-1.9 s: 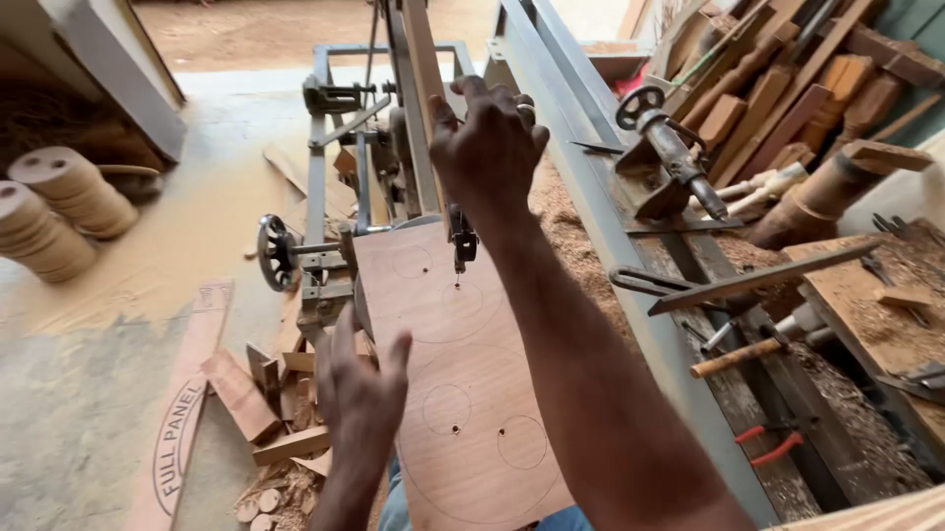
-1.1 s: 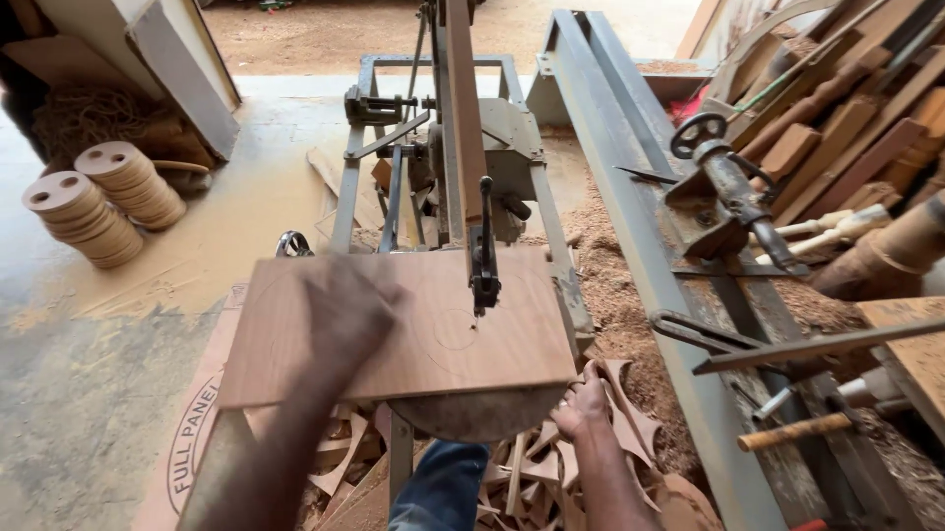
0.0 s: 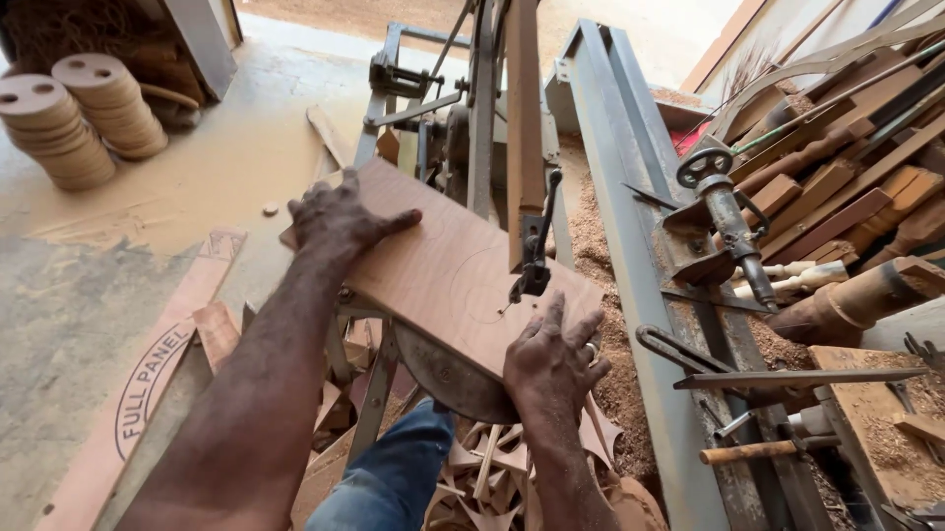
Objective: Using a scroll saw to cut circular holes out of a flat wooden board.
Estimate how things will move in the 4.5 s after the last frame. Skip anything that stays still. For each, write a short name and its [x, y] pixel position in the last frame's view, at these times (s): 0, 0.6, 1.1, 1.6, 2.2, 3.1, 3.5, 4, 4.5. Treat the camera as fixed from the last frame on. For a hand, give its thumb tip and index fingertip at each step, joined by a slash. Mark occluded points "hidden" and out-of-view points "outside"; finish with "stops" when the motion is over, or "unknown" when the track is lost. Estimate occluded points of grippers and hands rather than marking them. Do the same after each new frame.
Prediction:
flat wooden board marked with circles: [440, 268] [432, 268] [408, 282] [395, 297] [398, 307] [414, 309] [406, 313] [398, 319] [398, 329]
left hand: [422, 222]/[344, 173] [409, 219]/[330, 176] [399, 250]/[342, 181] [470, 263]/[435, 226] [470, 264]/[420, 244] [463, 265]/[410, 233] [460, 263]/[407, 232] [452, 263]/[399, 240] [441, 264]/[385, 264]
right hand: [539, 316]/[566, 294] [540, 303]/[565, 284] [538, 287]/[552, 267] [532, 280]/[556, 277] [540, 278]/[546, 285] [532, 313]/[563, 288] [534, 304]/[568, 282] [532, 299]/[562, 278] [529, 284]/[550, 262]

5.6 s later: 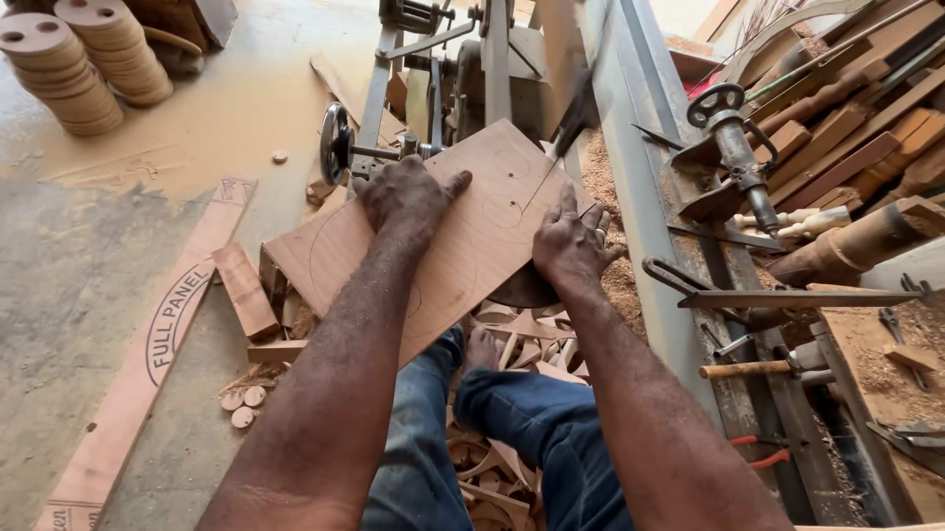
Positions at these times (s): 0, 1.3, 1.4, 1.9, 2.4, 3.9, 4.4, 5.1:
flat wooden board marked with circles: [431, 239] [442, 246] [441, 247] [439, 252] [443, 260] [476, 268] [493, 271] [505, 273]
left hand: [475, 180]/[421, 184] [456, 176]/[403, 175] [447, 182]/[410, 186] [437, 199]/[430, 210] [435, 204]/[425, 216] [439, 237]/[415, 253] [454, 198]/[395, 131] [502, 186]/[467, 135]
right hand: [556, 203]/[575, 181] [552, 200]/[573, 176] [553, 201]/[573, 177] [549, 196]/[566, 167] [540, 195]/[569, 171] [531, 167]/[539, 163] [532, 161]/[535, 152] [559, 224]/[570, 210]

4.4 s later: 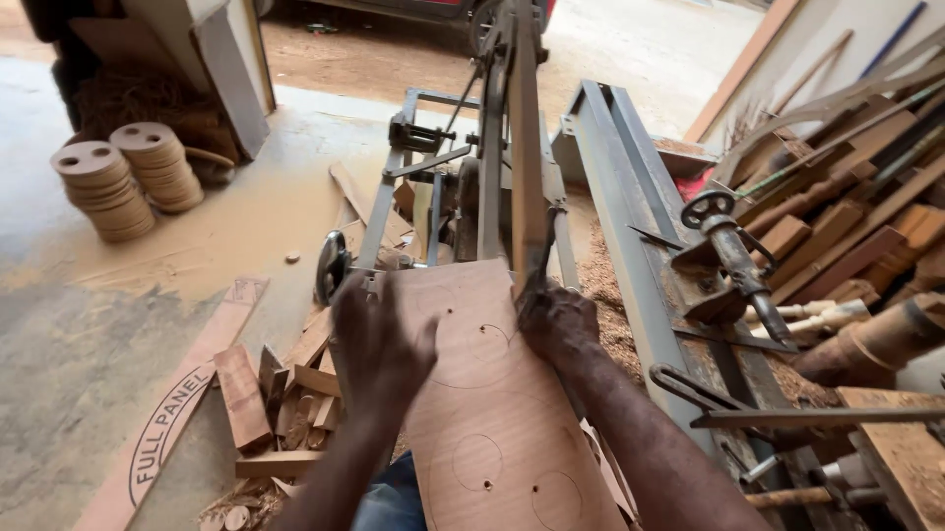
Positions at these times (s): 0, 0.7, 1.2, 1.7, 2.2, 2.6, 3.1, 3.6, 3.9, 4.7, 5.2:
flat wooden board marked with circles: [480, 395] [491, 398] [490, 400] [500, 397] [499, 395] [505, 386] [503, 383] [505, 374] [505, 368] stops
left hand: [440, 324]/[386, 264] [487, 312]/[456, 261] [479, 306]/[434, 260] [467, 305]/[414, 270] [456, 304]/[397, 272] [449, 306]/[407, 284] [440, 309]/[409, 303] [432, 309]/[395, 310] [430, 312]/[379, 305] [425, 325]/[382, 287] [418, 336]/[373, 305]
right hand: [515, 288]/[519, 277] [544, 349]/[555, 332] [543, 331]/[554, 318] [538, 315]/[550, 301] [527, 307]/[532, 291] [548, 309]/[563, 289] [526, 371]/[552, 338] [524, 358]/[545, 323] [526, 353]/[543, 318] [527, 346]/[540, 317] [523, 339]/[530, 308]

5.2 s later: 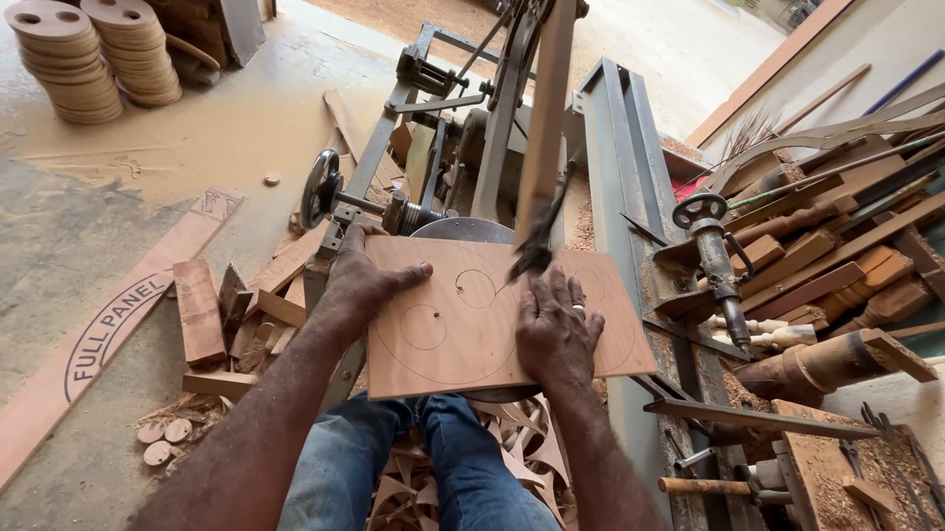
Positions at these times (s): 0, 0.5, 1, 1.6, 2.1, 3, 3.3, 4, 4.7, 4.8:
flat wooden board marked with circles: [505, 313] [499, 317] [492, 315] [496, 306] [504, 299] [483, 290] [480, 279] [481, 266] [474, 265] [471, 264]
left hand: [430, 272]/[384, 235] [425, 287]/[365, 260] [418, 289]/[355, 270] [437, 300]/[369, 292] [443, 300]/[373, 265] [445, 265]/[425, 235] [444, 263]/[421, 237] [443, 271]/[407, 251] [444, 280]/[400, 262] [444, 279]/[399, 261]
right hand: [528, 293]/[538, 266] [523, 286]/[523, 254] [516, 278]/[514, 250] [525, 262]/[515, 234] [540, 293]/[560, 271] [527, 278]/[543, 256] [519, 269]/[538, 248] [516, 256]/[519, 230] [506, 244]/[503, 215] [506, 244]/[504, 217]

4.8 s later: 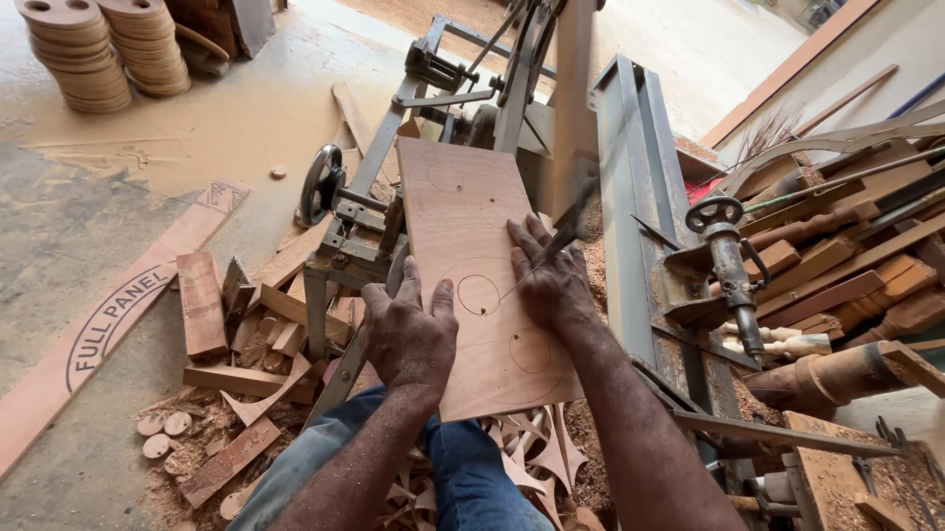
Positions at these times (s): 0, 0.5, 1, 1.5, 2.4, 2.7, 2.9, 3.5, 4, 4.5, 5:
flat wooden board marked with circles: [480, 270] [474, 271] [466, 266] [457, 260] [425, 256] [424, 257] [418, 259] [412, 263] [406, 270] [402, 272] [395, 283]
left hand: [451, 286]/[404, 264] [455, 289]/[426, 252] [447, 282]/[403, 238] [428, 244]/[420, 243] [409, 275]/[403, 267] [411, 281]/[407, 276] [410, 284]/[402, 271] [414, 306]/[393, 299] [416, 319]/[391, 295] [419, 327]/[391, 308] [421, 330]/[402, 310]
right hand: [517, 250]/[515, 222] [518, 244]/[511, 216] [540, 324]/[569, 303] [542, 312]/[566, 284] [540, 285]/[546, 263] [539, 274]/[542, 259] [535, 265]/[539, 237] [528, 254]/[522, 226] [517, 244]/[513, 214] [514, 234]/[508, 208] [502, 222]/[500, 196]

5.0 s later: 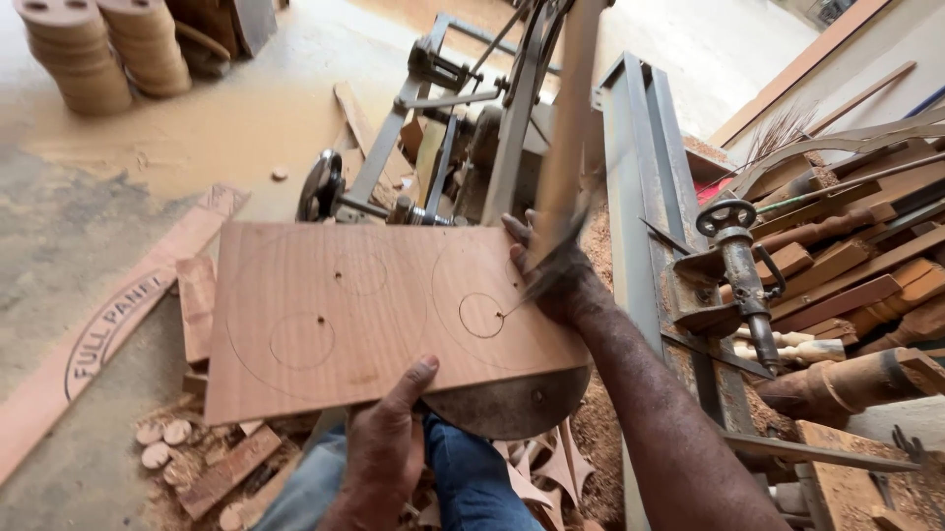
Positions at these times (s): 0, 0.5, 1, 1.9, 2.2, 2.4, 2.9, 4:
flat wooden board marked with circles: [402, 313] [421, 315] [435, 311] [477, 305] [473, 309] [462, 331] [438, 353] [438, 353]
left hand: [428, 365]/[409, 340] [388, 352]/[358, 335] [391, 348]/[383, 330] [407, 280]/[402, 287] [396, 282]/[393, 285] [393, 348]/[384, 341] unknown
right hand: [513, 247]/[511, 218] [543, 269]/[563, 241] [509, 338]/[508, 332] [491, 412]/[491, 370] [464, 377]/[465, 338] [464, 523]/[473, 481] [672, 425]/[674, 427] [567, 185]/[579, 189]

